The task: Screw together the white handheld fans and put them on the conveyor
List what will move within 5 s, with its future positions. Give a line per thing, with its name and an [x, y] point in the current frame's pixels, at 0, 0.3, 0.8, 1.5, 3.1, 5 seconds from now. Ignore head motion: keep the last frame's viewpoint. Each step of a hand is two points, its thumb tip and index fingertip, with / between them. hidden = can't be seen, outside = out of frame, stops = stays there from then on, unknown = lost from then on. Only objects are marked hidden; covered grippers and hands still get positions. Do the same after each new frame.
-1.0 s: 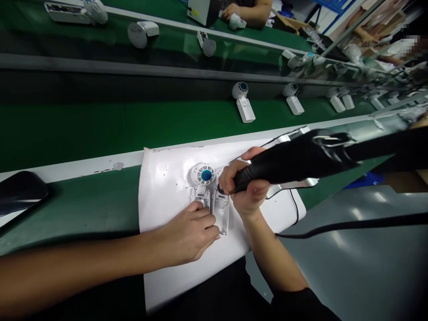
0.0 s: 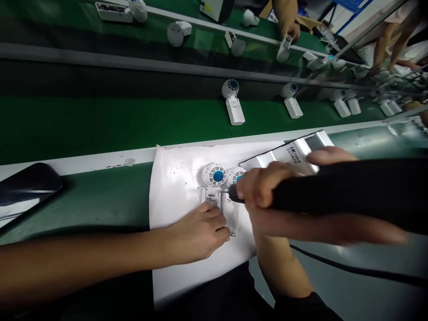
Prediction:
black electric screwdriver: [334, 189] [295, 163] [275, 154] [361, 182] outside hidden
white handheld fan: [213, 191] [213, 191] [213, 191] [213, 191] [213, 191] [109, 112]
left hand: [229, 235]/[218, 237] [226, 235]/[221, 237] [230, 237]/[222, 237] [228, 236]/[218, 238] [225, 236]/[217, 240] [165, 131]/[163, 118]
right hand: [420, 226]/[293, 160] [272, 184]/[244, 156] [235, 180]/[220, 159] [406, 190]/[342, 145] unknown

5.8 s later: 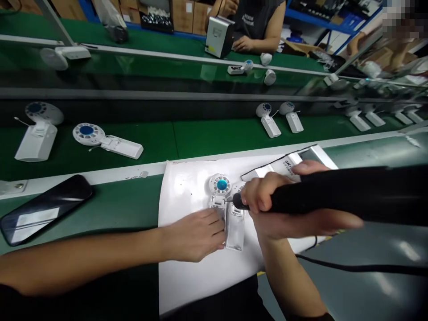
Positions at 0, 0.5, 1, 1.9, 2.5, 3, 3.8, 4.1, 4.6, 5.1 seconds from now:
black electric screwdriver: [334, 193] [279, 173] [256, 175] [295, 177] [282, 183] [396, 195] [289, 166] [264, 164] [264, 173] [343, 188]
white handheld fan: [268, 120] [268, 120] [268, 120] [268, 120] [268, 120] [209, 121] [214, 199] stops
left hand: [223, 244]/[220, 239] [226, 248]/[220, 242] [223, 248]/[218, 245] [224, 248]/[217, 245] [219, 243]/[217, 240] [206, 146]/[202, 135] [219, 245]/[218, 241] [219, 246]/[218, 241] [216, 245]/[215, 243] [218, 245]/[215, 244]
right hand: [379, 226]/[299, 175] [261, 192]/[241, 169] [233, 198]/[229, 171] [273, 183]/[258, 172] [271, 194]/[261, 168] [382, 193]/[334, 171] [277, 180]/[252, 161] [254, 176]/[240, 162] [254, 193]/[244, 166] [364, 193]/[315, 167]

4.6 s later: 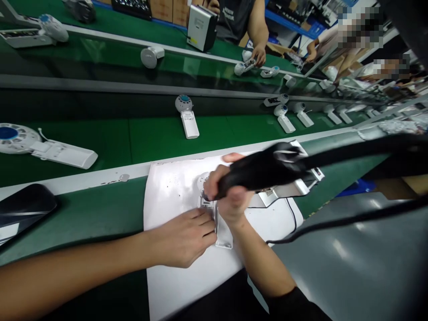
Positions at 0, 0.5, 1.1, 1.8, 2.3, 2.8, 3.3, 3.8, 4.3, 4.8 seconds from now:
black electric screwdriver: [257, 171] [331, 182] [272, 170] [375, 194] [395, 185] [311, 185] [252, 181] [393, 192] [320, 211] [281, 179]
white handheld fan: [206, 201] [206, 201] [206, 201] [186, 133] [168, 133] stops
white handheld fan: [187, 116] [187, 116] [187, 116] [187, 116] [103, 117] [204, 207] stops
left hand: [209, 245]/[207, 243] [211, 244]/[208, 244] [212, 245]/[210, 241] [194, 147]/[192, 144] [120, 138]/[116, 144] [212, 250]/[208, 247] [209, 251]/[207, 250] [208, 249]/[205, 251] [211, 250]/[208, 248] [211, 250]/[207, 248]
right hand: [249, 193]/[236, 164] [351, 187]/[303, 162] [253, 179]/[242, 168] outside/[391, 156] [371, 194]/[325, 163] [312, 212]/[259, 172] [221, 206]/[206, 179] [381, 193]/[344, 168] [341, 237]/[286, 185] [270, 190]/[248, 173]

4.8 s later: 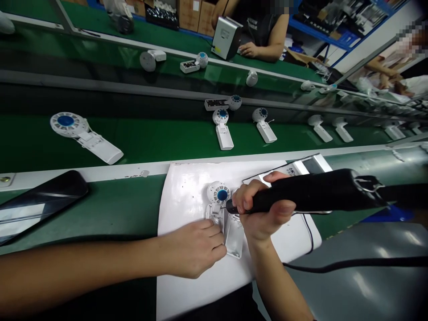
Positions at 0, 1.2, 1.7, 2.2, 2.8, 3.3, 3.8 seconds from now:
black electric screwdriver: [304, 193] [376, 210] [329, 208] [285, 180] [246, 194] [401, 206] [319, 190]
white handheld fan: [223, 129] [186, 123] [218, 203] [222, 205] stops
left hand: [218, 256]/[214, 254] [195, 152]/[193, 148] [214, 246]/[211, 246] [218, 249]/[216, 249] [218, 252]/[214, 248] [221, 254]/[215, 249] [222, 254]/[216, 248]
right hand: [292, 202]/[267, 183] [334, 206]/[312, 182] [340, 239]/[285, 191] [260, 190]/[247, 174] [215, 215]/[221, 176] [417, 211]/[354, 182] [311, 200]/[278, 180]

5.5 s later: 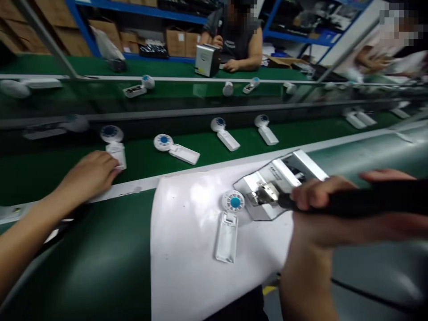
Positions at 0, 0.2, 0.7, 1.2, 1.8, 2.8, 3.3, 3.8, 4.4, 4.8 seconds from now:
black electric screwdriver: [358, 199] [365, 197] [260, 183] [238, 182] [333, 192] [257, 186] hidden hidden [357, 243] [280, 196]
white handheld fan: [115, 147] [128, 155] [205, 213] [207, 215] [207, 215] [207, 215] [111, 160] [92, 161] stops
white handheld fan: [225, 134] [225, 134] [225, 134] [225, 134] [225, 134] [225, 134] [225, 134] [153, 142] [186, 168] [190, 209]
white handheld fan: [265, 130] [265, 130] [265, 130] [265, 130] [265, 130] [265, 130] [265, 130] [265, 130] [205, 170] [206, 226]
left hand: [121, 167]/[119, 170] [145, 180]/[145, 183] [219, 266]/[213, 258] [212, 260]/[211, 262] [214, 262]/[208, 263] [211, 269]/[210, 261] [146, 173]/[143, 169] [168, 164]/[179, 151] [206, 190]/[202, 190] [208, 260]/[202, 260]
right hand: outside/[363, 178] [360, 201]/[321, 178] [265, 200]/[236, 179] [215, 200]/[212, 184] [365, 196]/[326, 174] [244, 198]/[234, 185] unknown

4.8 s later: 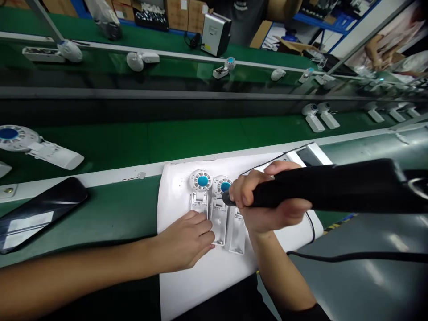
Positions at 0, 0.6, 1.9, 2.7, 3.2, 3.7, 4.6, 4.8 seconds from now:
black electric screwdriver: [321, 187] [267, 176] [232, 155] [385, 181] [277, 169] [248, 165] [348, 185] [330, 178]
left hand: [213, 245]/[207, 245] [214, 244]/[206, 246] [216, 241]/[210, 242] [213, 241]/[207, 247] [216, 241]/[208, 244] [214, 239]/[207, 244] [215, 219]/[212, 211] [225, 251]/[220, 241]
right hand: [317, 201]/[274, 175] [235, 189]/[230, 173] [202, 174]/[202, 161] [397, 175]/[360, 162] [271, 187]/[245, 163] [225, 181]/[220, 167] [365, 187]/[321, 164] [324, 185]/[290, 166]

